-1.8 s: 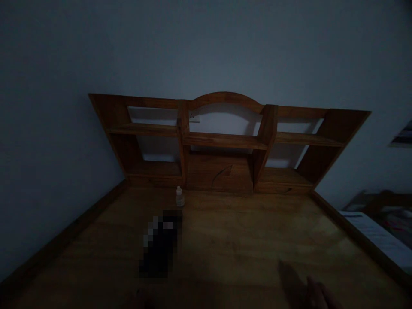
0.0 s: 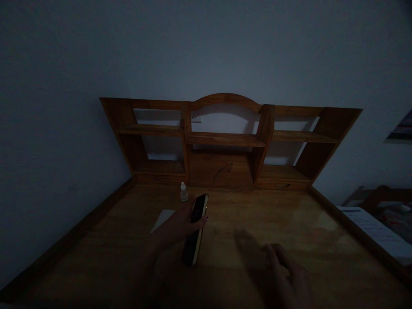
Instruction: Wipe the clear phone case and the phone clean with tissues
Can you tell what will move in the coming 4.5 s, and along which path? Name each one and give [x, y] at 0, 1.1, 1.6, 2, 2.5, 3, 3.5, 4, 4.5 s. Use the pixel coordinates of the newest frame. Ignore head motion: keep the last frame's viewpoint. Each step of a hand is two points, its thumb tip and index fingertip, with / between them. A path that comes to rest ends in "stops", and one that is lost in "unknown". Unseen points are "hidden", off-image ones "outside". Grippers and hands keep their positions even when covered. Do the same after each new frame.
black smartphone: [195, 229] [222, 217] [221, 220] stops
left hand: [207, 217]/[206, 206] [210, 194]/[215, 195] [209, 193]/[216, 198] unknown
right hand: [262, 248]/[255, 240] [235, 205]/[215, 212] [221, 221]/[214, 218] [222, 219]/[214, 219] [221, 224]/[215, 220] [220, 226]/[215, 220] stops

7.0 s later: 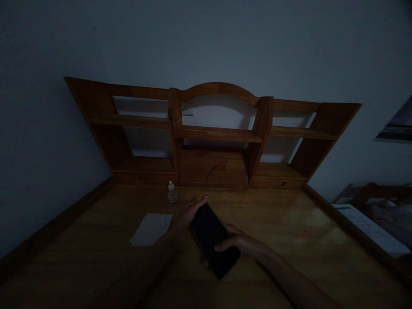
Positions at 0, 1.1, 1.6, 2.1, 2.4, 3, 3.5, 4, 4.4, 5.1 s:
black smartphone: [214, 239] [213, 242] [212, 242] [216, 231] [217, 231] [216, 234] [215, 237] [216, 237] [215, 237] [215, 234]
right hand: [218, 254]/[206, 233] [217, 255]/[206, 232] [217, 258]/[206, 233] [218, 241]/[208, 227] [220, 242]/[210, 225] [220, 245]/[210, 230] [220, 251]/[209, 237] [219, 251]/[208, 235] [219, 252]/[209, 238] [217, 246]/[210, 233]

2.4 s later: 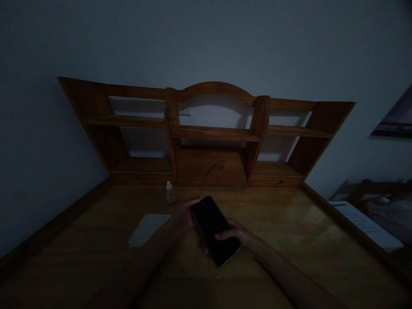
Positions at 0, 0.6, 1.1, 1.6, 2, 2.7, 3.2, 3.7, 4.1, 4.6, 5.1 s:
right hand: [218, 240]/[208, 224] [218, 244]/[208, 229] [218, 249]/[207, 236] [218, 250]/[207, 234] [218, 250]/[207, 237] [216, 245]/[208, 232] [216, 243]/[208, 230] [215, 238]/[208, 225] [215, 236]/[209, 213] [215, 238]/[214, 202] [215, 238]/[213, 203]

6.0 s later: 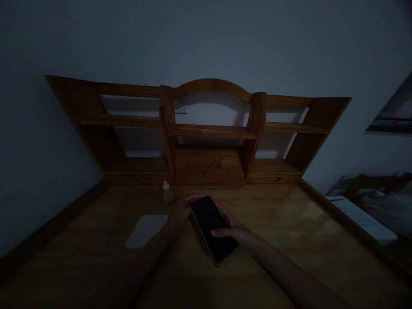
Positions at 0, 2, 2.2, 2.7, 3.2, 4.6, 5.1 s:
black smartphone: [213, 229] [215, 216] [221, 210] [236, 204] [231, 214] [227, 225] [225, 226]
clear phone case: hidden [214, 214] [207, 213] [203, 223] [203, 228] stops
left hand: [201, 205]/[205, 196] [208, 213]/[211, 211] [206, 208]/[206, 208] [205, 206]/[200, 198] [197, 207]/[196, 198] [189, 218]/[195, 202] [189, 218]/[195, 201]
right hand: [214, 235]/[212, 205] [214, 223]/[211, 214] [219, 215]/[217, 207] [234, 197]/[230, 200] [227, 208]/[231, 203] [228, 219]/[232, 218] [235, 221]/[231, 211]

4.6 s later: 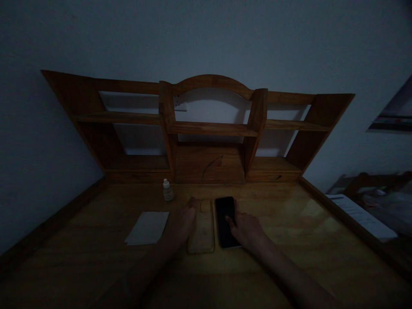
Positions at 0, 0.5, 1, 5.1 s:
black smartphone: [227, 222] [225, 224] [217, 229] [217, 229]
white tissues: [148, 228] [148, 228] [148, 228] [177, 212]
left hand: [189, 215]/[195, 199] [189, 215]/[195, 198] [190, 214]/[196, 198] [175, 205]/[177, 200]
right hand: [228, 216]/[232, 215] [235, 219]/[231, 209] [231, 205]/[231, 194] [166, 173]/[166, 173]

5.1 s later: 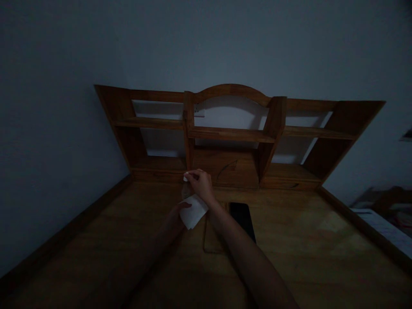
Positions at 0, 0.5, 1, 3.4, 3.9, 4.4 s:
white tissues: [194, 211] hidden hidden hidden [199, 209] [239, 197]
small white bottle cap: [186, 177] [196, 170] [194, 179] [184, 184] stops
right hand: [186, 174]/[185, 174] [195, 165]/[194, 168] [195, 174]/[192, 176] [202, 158]/[200, 159] [203, 198]/[207, 210] [246, 195]/[245, 212]

